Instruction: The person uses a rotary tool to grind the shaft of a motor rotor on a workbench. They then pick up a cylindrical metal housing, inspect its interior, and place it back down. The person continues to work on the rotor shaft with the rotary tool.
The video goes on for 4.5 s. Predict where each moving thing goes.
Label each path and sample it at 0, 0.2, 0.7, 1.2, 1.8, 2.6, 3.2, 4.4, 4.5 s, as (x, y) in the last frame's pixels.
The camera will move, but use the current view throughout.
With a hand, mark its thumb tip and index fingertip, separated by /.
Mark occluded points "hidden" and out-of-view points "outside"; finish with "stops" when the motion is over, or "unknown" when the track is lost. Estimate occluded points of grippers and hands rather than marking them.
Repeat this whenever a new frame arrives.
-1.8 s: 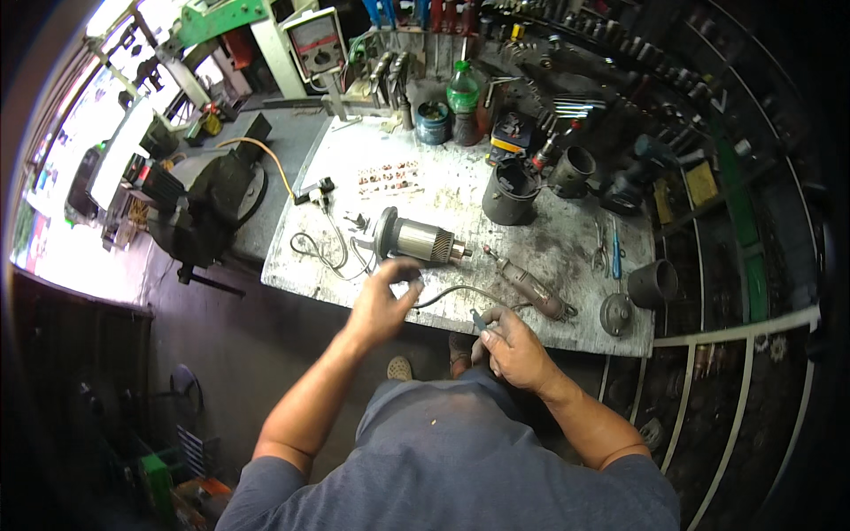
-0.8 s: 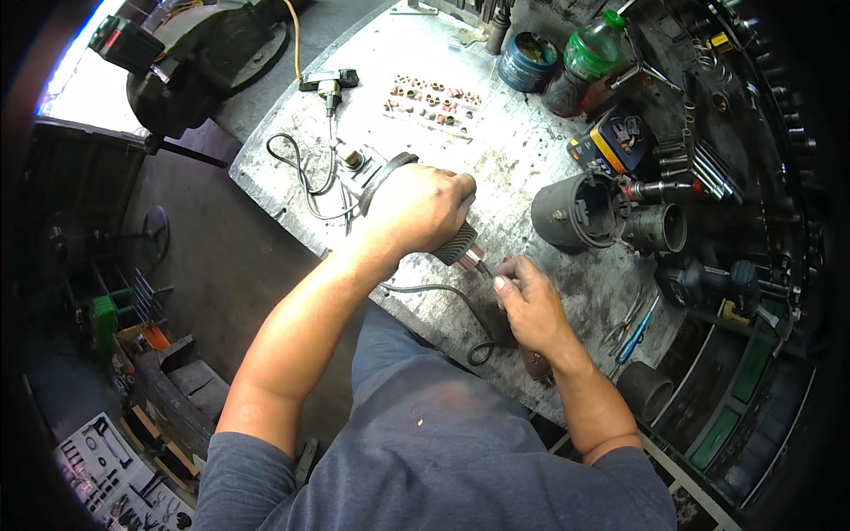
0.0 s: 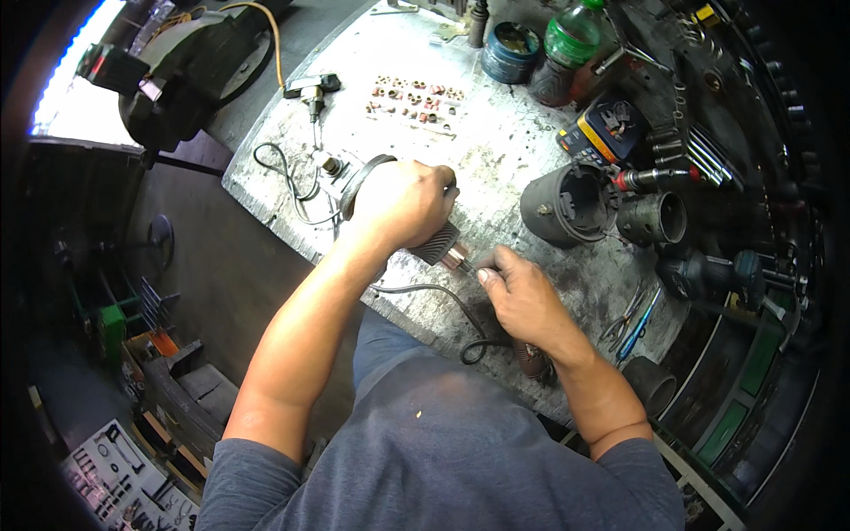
small thin metal blade: (473, 269) (469, 267) (466, 262) (466, 261) (467, 258) (473, 257) (474, 263) (463, 257) (457, 251)
left hand: (452, 190)/(439, 189) (451, 190)/(437, 188) (454, 190)/(435, 192) (450, 208)/(429, 207) (442, 206)/(425, 206) (446, 201)/(428, 202) (438, 200)/(426, 201) (428, 211)/(425, 204) (430, 209)/(426, 205)

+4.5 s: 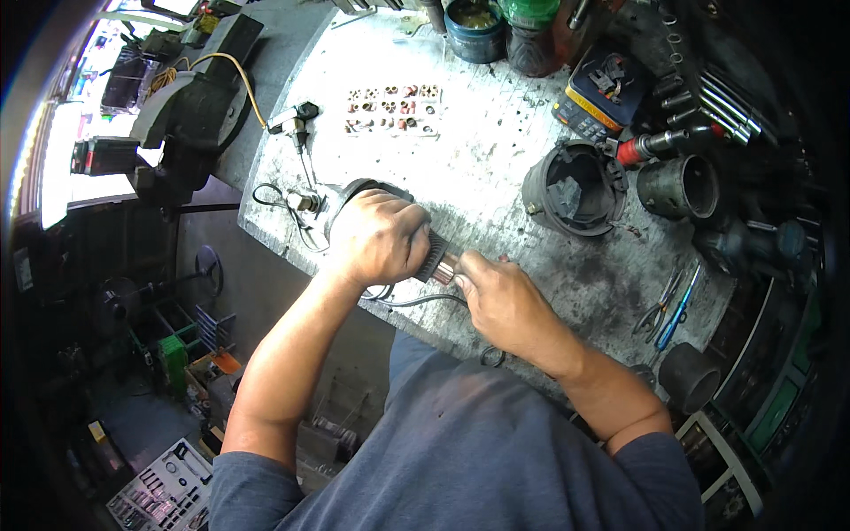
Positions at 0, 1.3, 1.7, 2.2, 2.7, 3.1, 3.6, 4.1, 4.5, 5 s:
motor rotor with copper commutator and end housing: (389, 236) (404, 229) (390, 231) stops
left hand: (419, 229)/(415, 224) (439, 230)/(422, 224) (421, 228)/(418, 219) stops

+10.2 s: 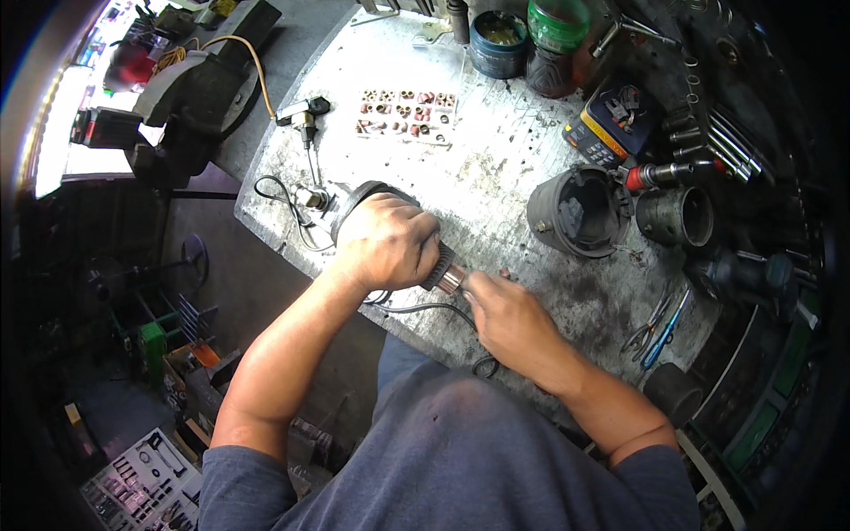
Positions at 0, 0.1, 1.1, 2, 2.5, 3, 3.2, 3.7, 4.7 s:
motor rotor with copper commutator and end housing: (394, 240) (394, 241) (395, 241) (412, 212) (423, 210) (404, 223) (396, 233) (394, 244) (400, 240)
small thin metal blade: (462, 288) (456, 282) hidden hidden hidden (490, 389) (507, 369) (498, 317) (473, 286)
left hand: (426, 242)/(425, 233) (426, 242)/(425, 233) (428, 241)/(425, 234) (453, 216)/(439, 213) (459, 215)/(447, 213) (444, 219)/(431, 215) (432, 228)/(422, 224) (425, 245)/(428, 233) (428, 237)/(431, 223)
right hand: (473, 298)/(475, 288) (472, 298)/(474, 286) (476, 299)/(479, 294) (518, 356)/(533, 327) (473, 403)/(485, 384) (482, 400)/(497, 381) (501, 379)/(510, 359) (495, 324)/(497, 312) (479, 286)/(485, 283)

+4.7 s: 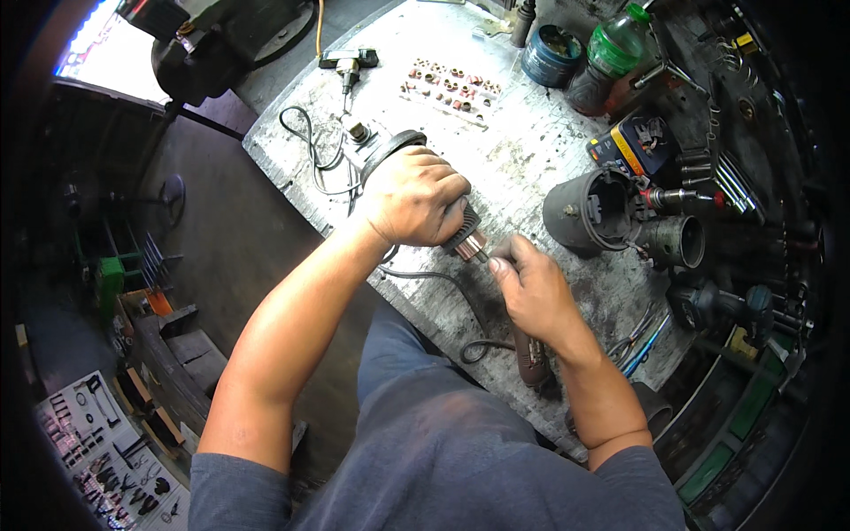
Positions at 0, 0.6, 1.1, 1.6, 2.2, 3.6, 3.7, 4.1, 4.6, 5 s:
left hand: (452, 203)/(458, 189) (447, 202)/(458, 190) (451, 202)/(457, 190) (449, 200)/(451, 192) (456, 201)/(445, 196) (445, 202)/(445, 194) (446, 204)/(442, 195) (460, 211)/(446, 200) (449, 202)/(449, 193) (448, 203)/(451, 193)

